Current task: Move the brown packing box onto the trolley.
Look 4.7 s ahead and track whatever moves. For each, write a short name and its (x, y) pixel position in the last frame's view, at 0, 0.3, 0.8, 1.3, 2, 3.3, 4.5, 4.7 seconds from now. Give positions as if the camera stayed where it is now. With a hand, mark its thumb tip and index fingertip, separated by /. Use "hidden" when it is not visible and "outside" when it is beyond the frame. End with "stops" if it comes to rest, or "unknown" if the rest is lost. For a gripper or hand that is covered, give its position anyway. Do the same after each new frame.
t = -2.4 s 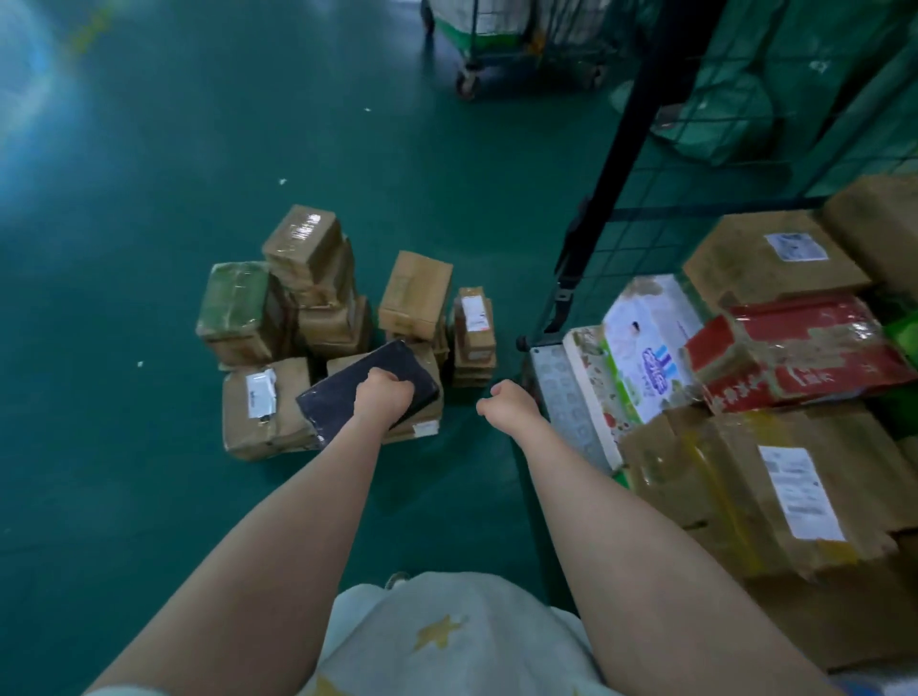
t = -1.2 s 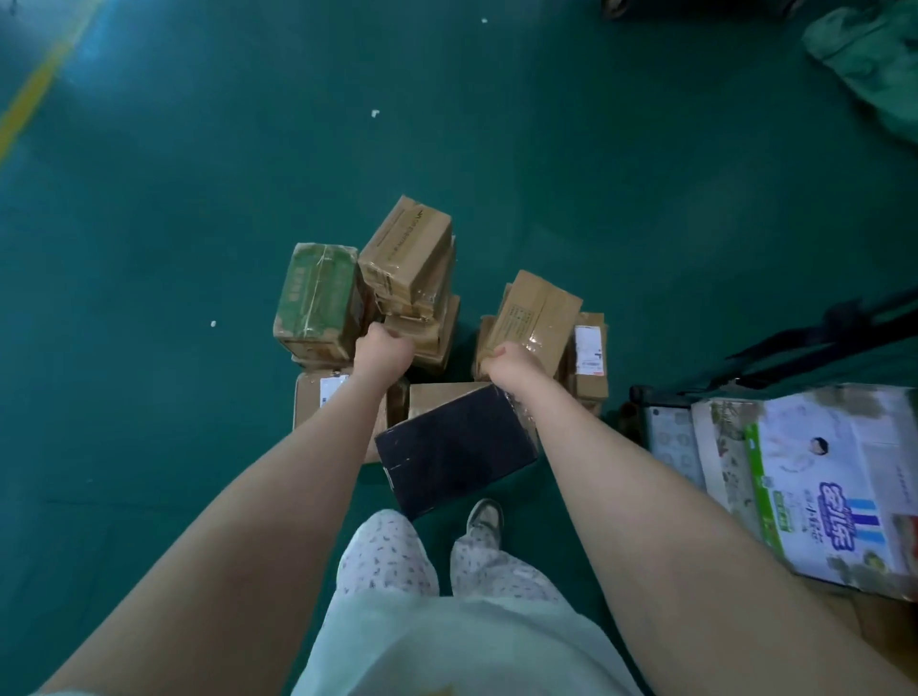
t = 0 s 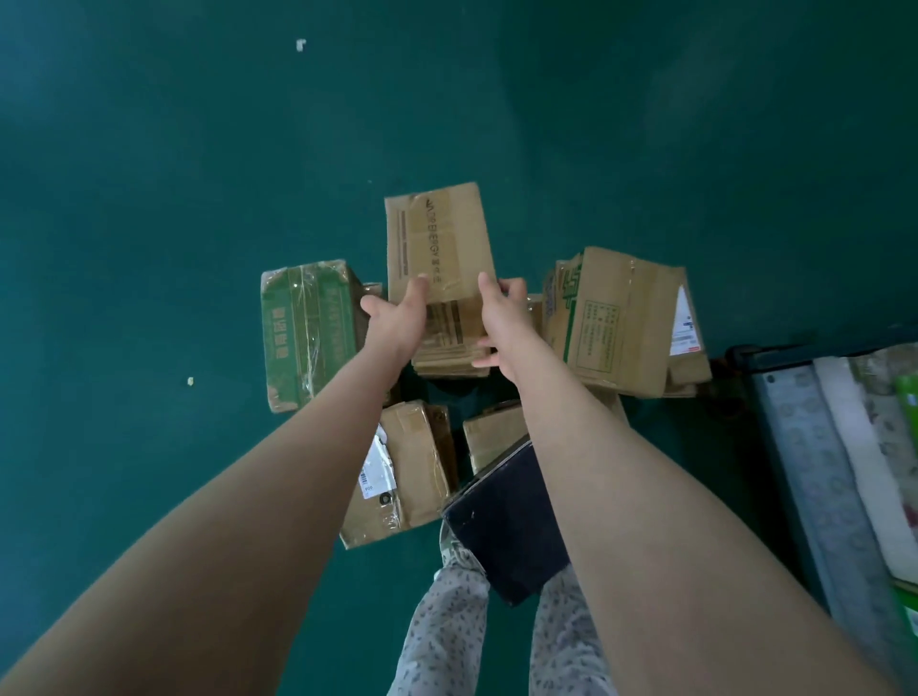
small brown cardboard box with printed tape: (440, 270) (511, 281) (750, 394) outside outside outside outside outside
left hand: (419, 277)/(383, 296) (452, 287)/(419, 307) (698, 458)/(635, 438) outside outside outside outside outside
right hand: (481, 277)/(485, 288) (557, 314)/(564, 323) (885, 516)/(860, 526) outside unknown

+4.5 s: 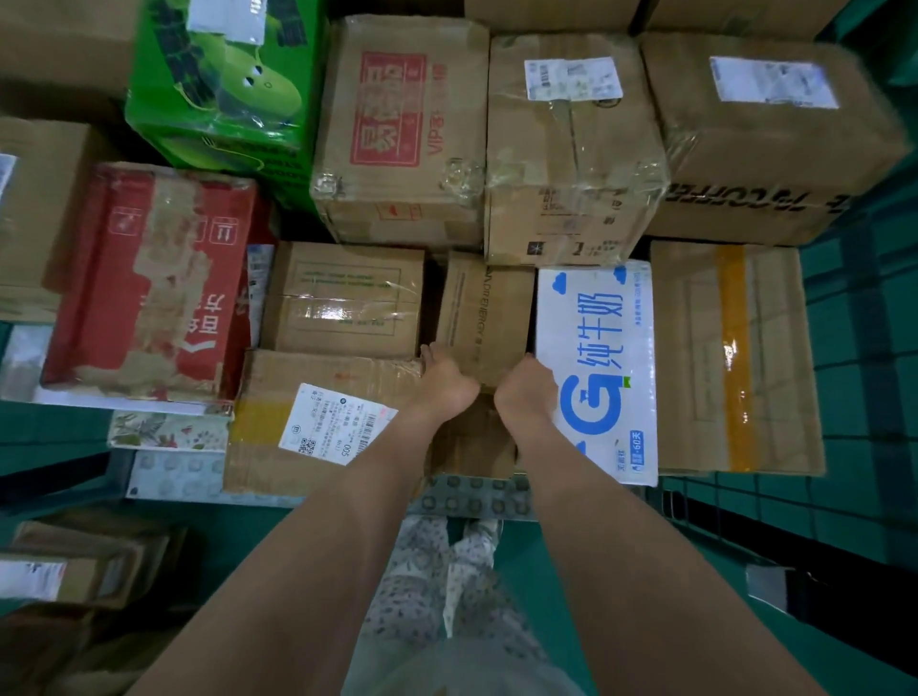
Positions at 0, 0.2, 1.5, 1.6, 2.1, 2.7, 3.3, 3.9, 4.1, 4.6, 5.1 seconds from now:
left hand: (479, 376)/(434, 341) (470, 373)/(449, 356) (383, 481)/(387, 445) (358, 517)/(356, 477) outside outside outside outside outside outside outside
right hand: (516, 369)/(526, 365) (499, 378)/(532, 355) (448, 438)/(435, 425) (421, 464)/(405, 452) (296, 655)/(282, 646) outside outside outside outside outside outside

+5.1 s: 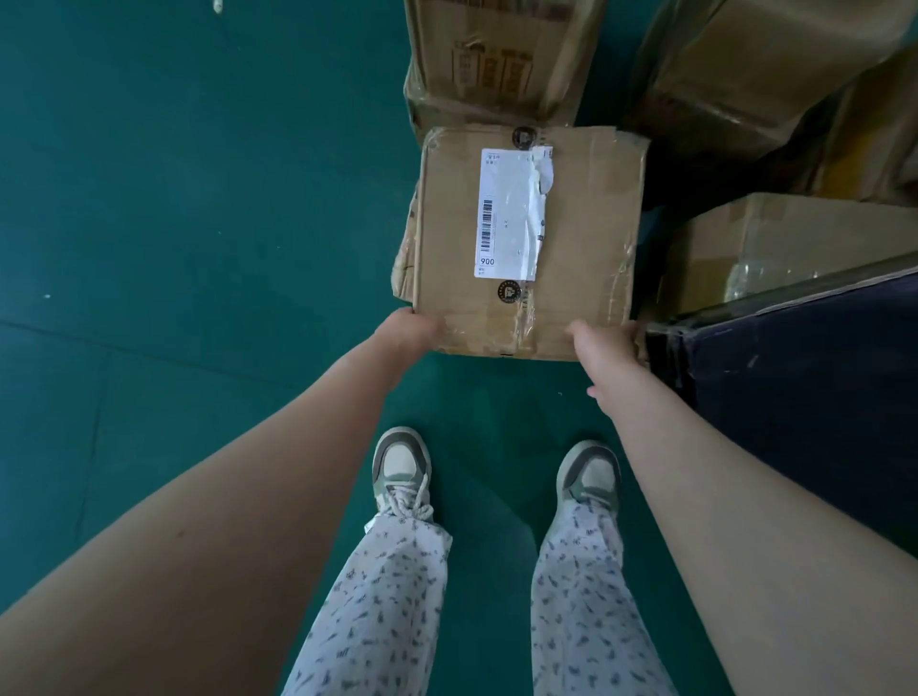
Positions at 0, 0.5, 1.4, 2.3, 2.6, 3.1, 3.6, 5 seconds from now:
square brown cardboard box with torn white label: (528, 241) (486, 277) hidden hidden hidden hidden hidden hidden
left hand: (438, 321)/(425, 317) (346, 265)/(332, 255) unknown

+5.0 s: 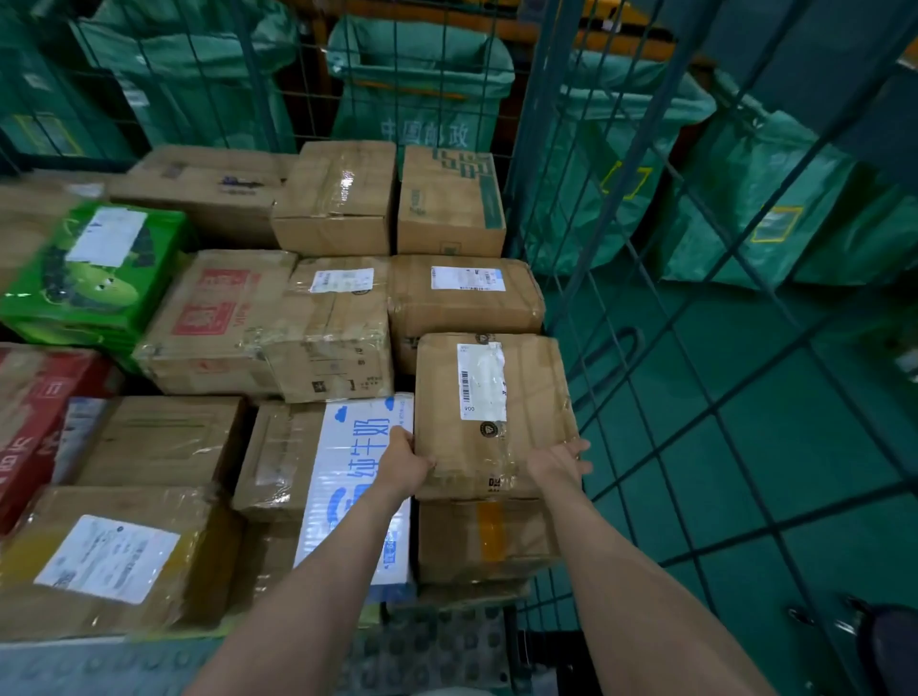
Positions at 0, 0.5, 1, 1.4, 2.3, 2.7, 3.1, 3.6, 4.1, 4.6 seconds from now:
left hand: (431, 458)/(417, 446) (351, 504)/(357, 480) (183, 589)/(203, 553) outside outside outside unknown
right hand: (542, 468)/(593, 443) (442, 461)/(464, 425) (306, 506)/(326, 458) (117, 677)/(156, 606) outside outside outside unknown

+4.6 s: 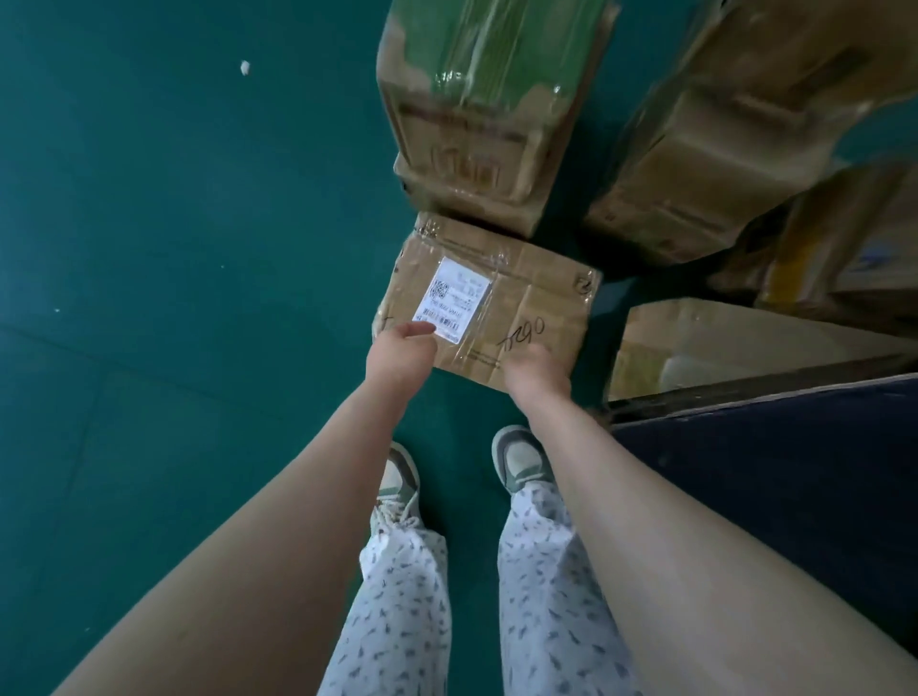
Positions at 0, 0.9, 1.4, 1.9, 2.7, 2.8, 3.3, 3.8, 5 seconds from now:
brown SF cardboard box marked 0624: (488, 304) (448, 314) (376, 310) hidden hidden hidden hidden hidden hidden
left hand: (420, 345)/(432, 325) (358, 301)/(312, 315) (194, 299)/(132, 345) unknown
right hand: (515, 357)/(522, 350) (519, 333)/(559, 343) (512, 288)/(584, 292) unknown

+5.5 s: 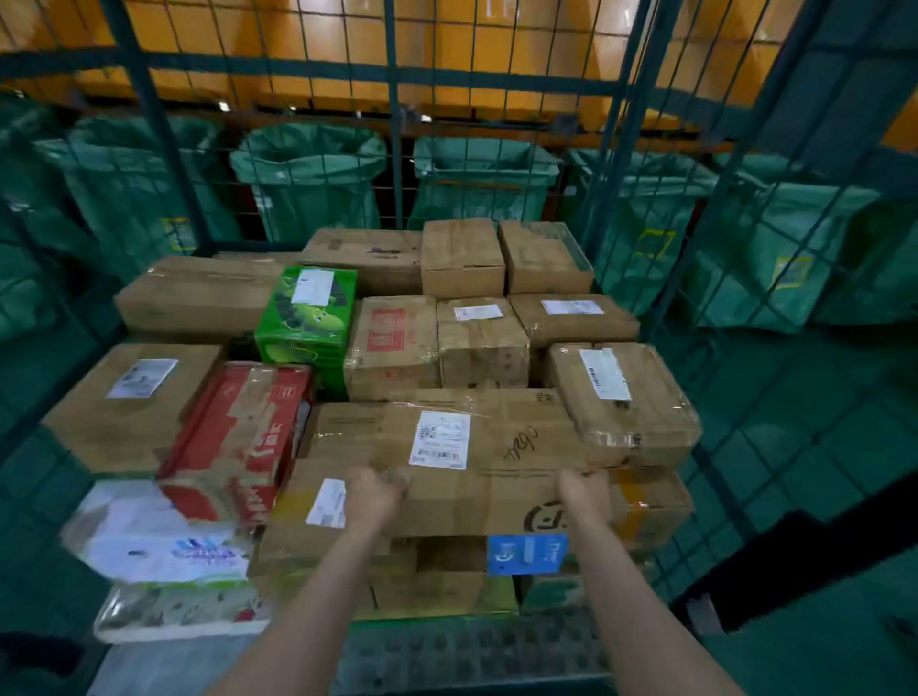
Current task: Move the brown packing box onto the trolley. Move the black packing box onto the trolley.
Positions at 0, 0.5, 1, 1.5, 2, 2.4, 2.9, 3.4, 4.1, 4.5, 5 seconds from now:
brown SF cardboard box marked 0624: (478, 459) (489, 434) (485, 432) (487, 425) (493, 429) (493, 429) (493, 429) (493, 429) hidden hidden hidden
left hand: (406, 472)/(390, 482) (423, 431)/(414, 443) (430, 440)/(407, 454) (418, 438)/(385, 431) (397, 448)/(370, 448) (374, 512)/(357, 509) (297, 578)/(279, 574) outside outside outside outside
right hand: (566, 477)/(582, 475) (543, 441)/(570, 439) (546, 452)/(582, 442) (502, 417)/(507, 391) (467, 425)/(455, 410) (424, 461)/(426, 458) (374, 505)/(361, 495) (226, 681)/(213, 670) outside outside outside

